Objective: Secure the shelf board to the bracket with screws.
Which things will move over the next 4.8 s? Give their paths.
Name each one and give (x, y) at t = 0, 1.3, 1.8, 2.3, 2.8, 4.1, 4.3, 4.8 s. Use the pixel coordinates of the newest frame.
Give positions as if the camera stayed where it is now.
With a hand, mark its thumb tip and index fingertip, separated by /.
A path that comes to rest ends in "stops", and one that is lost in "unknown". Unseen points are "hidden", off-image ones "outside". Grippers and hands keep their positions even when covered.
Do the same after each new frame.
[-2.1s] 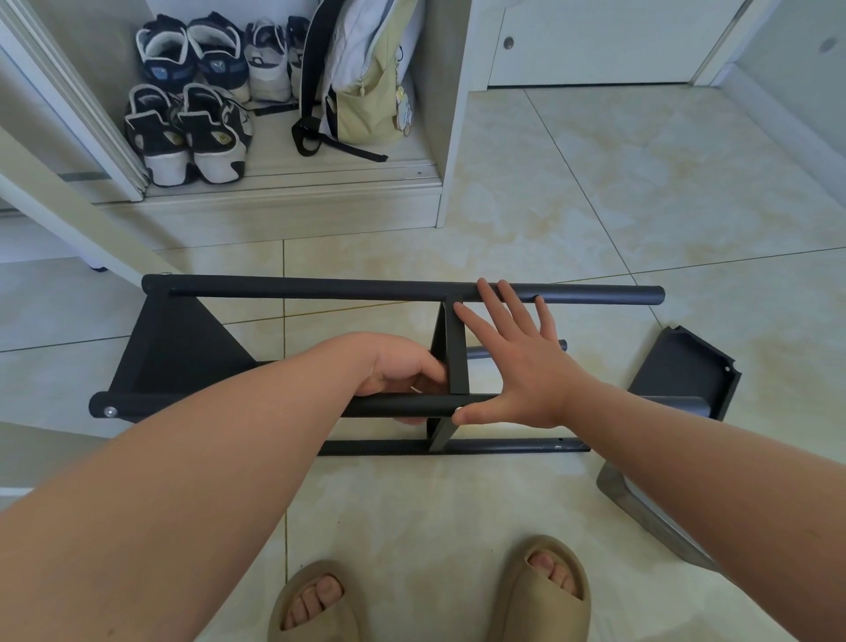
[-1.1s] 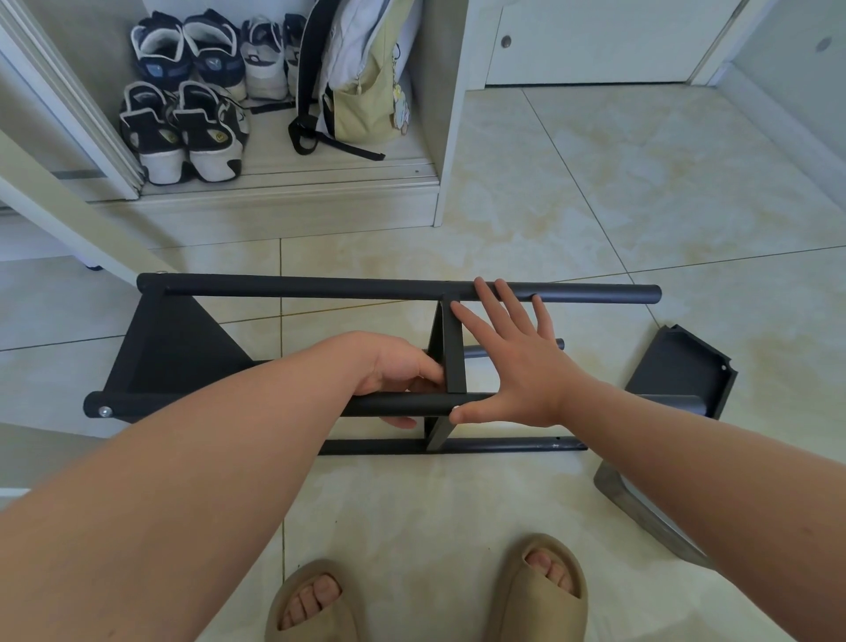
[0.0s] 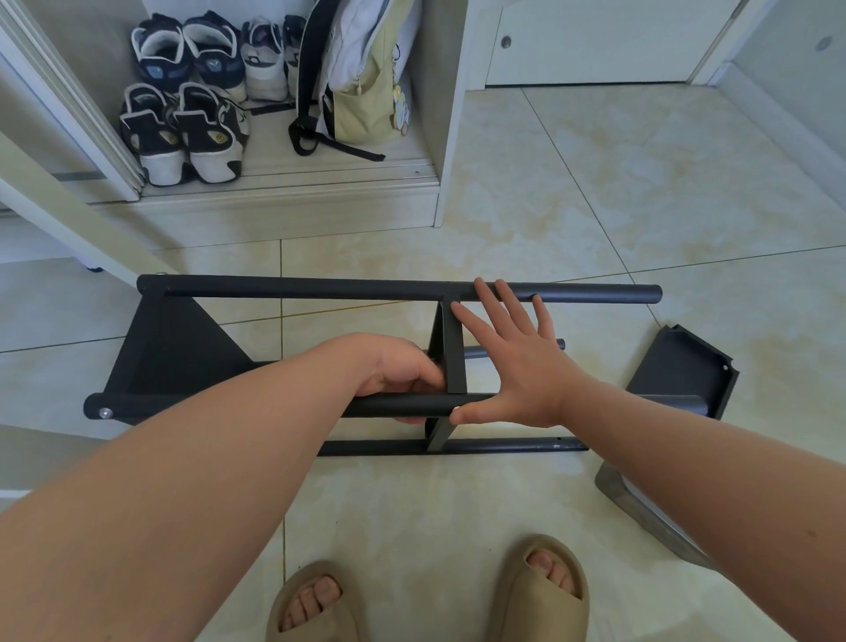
black metal shelf rack: (448, 356) (448, 356) (446, 363) (451, 367) (439, 338) (422, 332) stops
left hand: (445, 395)/(451, 403) (438, 390)/(453, 394) (418, 421)/(394, 417) (369, 360)/(383, 355) (372, 271)/(377, 257) (439, 358)/(431, 376) (443, 366)/(441, 380) (441, 366)/(435, 382)
right hand: (447, 412)/(454, 299) (448, 412)/(455, 299) (485, 437)/(472, 389) (506, 350)/(501, 330) (479, 260)/(475, 243) (454, 394)/(457, 370) (462, 433)/(465, 411) (480, 425)/(478, 414)

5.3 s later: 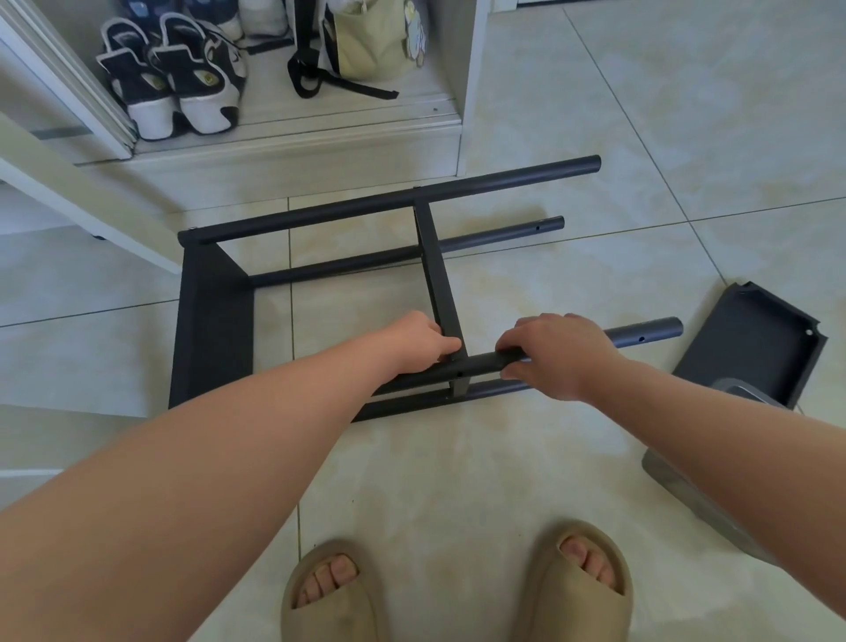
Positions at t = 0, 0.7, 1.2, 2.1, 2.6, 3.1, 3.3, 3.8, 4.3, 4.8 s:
left hand: (459, 341)/(446, 361) (467, 344)/(433, 331) (664, 437)/(647, 401) (692, 458)/(680, 456) (568, 401)/(560, 408) (421, 368)/(415, 369) (435, 397)/(434, 394) (444, 399)/(453, 391) (448, 398)/(460, 390) (451, 401)/(469, 391)
right hand: (498, 361)/(499, 358) (513, 383)/(511, 340) (779, 467)/(768, 426) (752, 501)/(746, 495) (651, 422)/(649, 423) (468, 418)/(459, 415) (470, 418)/(463, 413) (475, 423)/(473, 419) (476, 422)/(475, 417) (462, 419)/(466, 416)

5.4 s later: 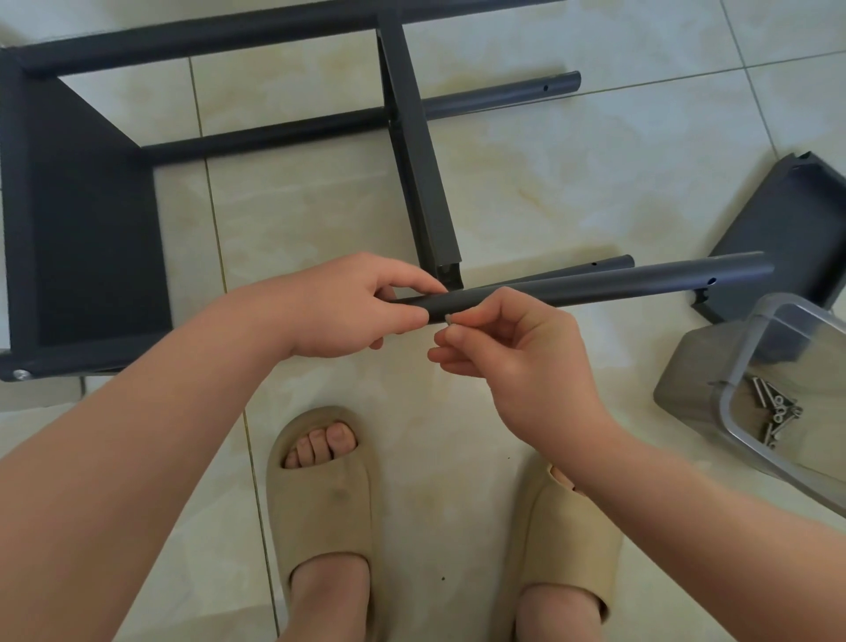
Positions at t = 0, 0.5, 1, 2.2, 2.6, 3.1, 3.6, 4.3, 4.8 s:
black metal shelf rack: (418, 164) (418, 166) (418, 167) (414, 158) (414, 159) (426, 147) (437, 167) stops
silver screw: (448, 320) (446, 322) (446, 315) (446, 283) stops
left hand: (429, 308)/(457, 293) (428, 313)/(437, 293) (440, 228)/(432, 276) (444, 234)/(427, 271) (443, 206)/(425, 234) (728, 247)/(704, 215) (748, 386)/(724, 376) (739, 379)/(726, 390) (725, 328)/(702, 343)
right hand: (456, 334)/(458, 335) (446, 322)/(462, 328) (444, 301)/(470, 291) (442, 271)/(469, 267) (443, 300)/(473, 255) (746, 367)/(753, 281) (788, 402)/(769, 376) (724, 428)/(711, 421) (787, 377)/(788, 375)

